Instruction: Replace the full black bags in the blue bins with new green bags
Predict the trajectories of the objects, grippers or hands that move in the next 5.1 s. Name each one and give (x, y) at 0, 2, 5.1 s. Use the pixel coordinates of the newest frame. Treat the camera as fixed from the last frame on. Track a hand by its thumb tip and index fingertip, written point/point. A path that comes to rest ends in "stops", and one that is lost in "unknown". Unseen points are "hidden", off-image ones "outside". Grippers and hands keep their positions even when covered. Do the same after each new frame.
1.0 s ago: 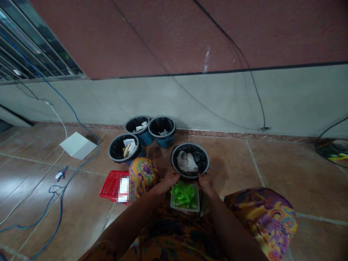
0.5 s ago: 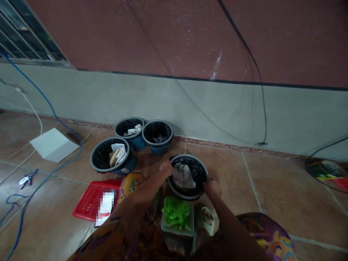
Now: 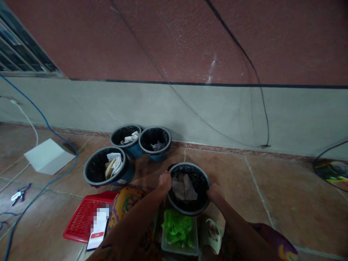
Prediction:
gray bin rim ring: (189, 188) (151, 144) (154, 142)
left hand: (166, 177)/(167, 175) (148, 153)/(149, 153) unknown
right hand: (210, 192)/(209, 192) (199, 177)/(199, 175) unknown

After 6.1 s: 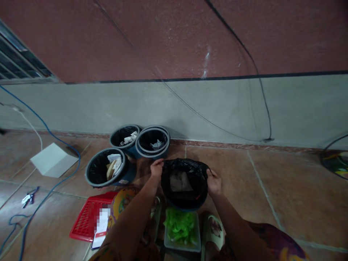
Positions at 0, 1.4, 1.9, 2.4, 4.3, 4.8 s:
black bag with red drawstring: (184, 181) (191, 187) (189, 187) (185, 188) (182, 206) (184, 199)
left hand: (165, 163)/(163, 160) (169, 178)/(172, 175) (166, 169)/(167, 171) (164, 169)/(167, 174) (183, 180)/(184, 185) (184, 169)/(187, 173)
right hand: (207, 170)/(205, 170) (202, 200)/(202, 206) unknown

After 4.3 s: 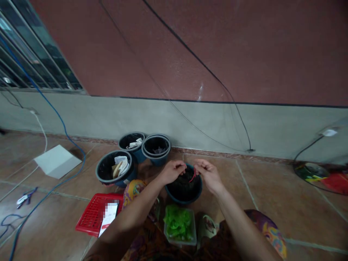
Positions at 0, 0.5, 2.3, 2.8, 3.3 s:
black bag with red drawstring: (184, 185) (185, 182) (185, 176) (184, 177) (184, 179)
left hand: (185, 167)/(185, 172) (185, 161)/(187, 165) (193, 159)/(191, 168) (192, 162)/(189, 170) (189, 165)/(188, 166)
right hand: (192, 166)/(192, 162) (184, 168)/(183, 162) unknown

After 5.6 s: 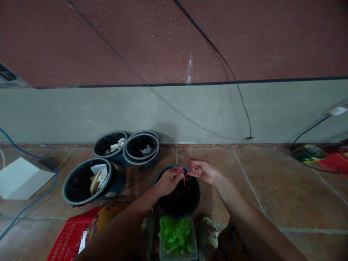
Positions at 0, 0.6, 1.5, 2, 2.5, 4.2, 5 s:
left hand: (183, 174)/(185, 182) (170, 173)/(170, 183) (175, 168)/(176, 178) (183, 179)/(184, 188) (179, 172)/(175, 185) (174, 176)/(174, 175) (176, 175)/(178, 176)
right hand: (191, 163)/(191, 162) (191, 167)/(195, 169) (190, 169)/(185, 163) (182, 165)/(178, 157) unknown

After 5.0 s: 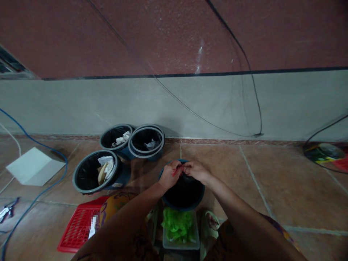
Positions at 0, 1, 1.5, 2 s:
black bag with red drawstring: (183, 189) (182, 190) (182, 189) (180, 179)
left hand: (181, 169)/(183, 170) (178, 179)/(179, 182) (175, 192)/(179, 180) (179, 172)/(183, 165)
right hand: (182, 170)/(180, 173) (191, 173)/(188, 173) (187, 186)/(182, 182) (185, 163)/(183, 163)

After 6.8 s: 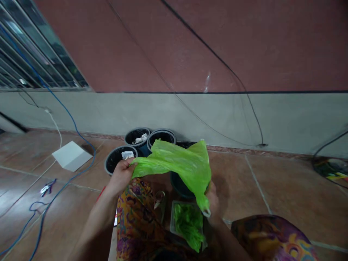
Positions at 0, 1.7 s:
green plastic bag: (179, 164) (220, 199)
left hand: (142, 164)/(145, 164) (169, 174)/(169, 176)
right hand: (203, 186)/(214, 176) (218, 206)/(214, 194)

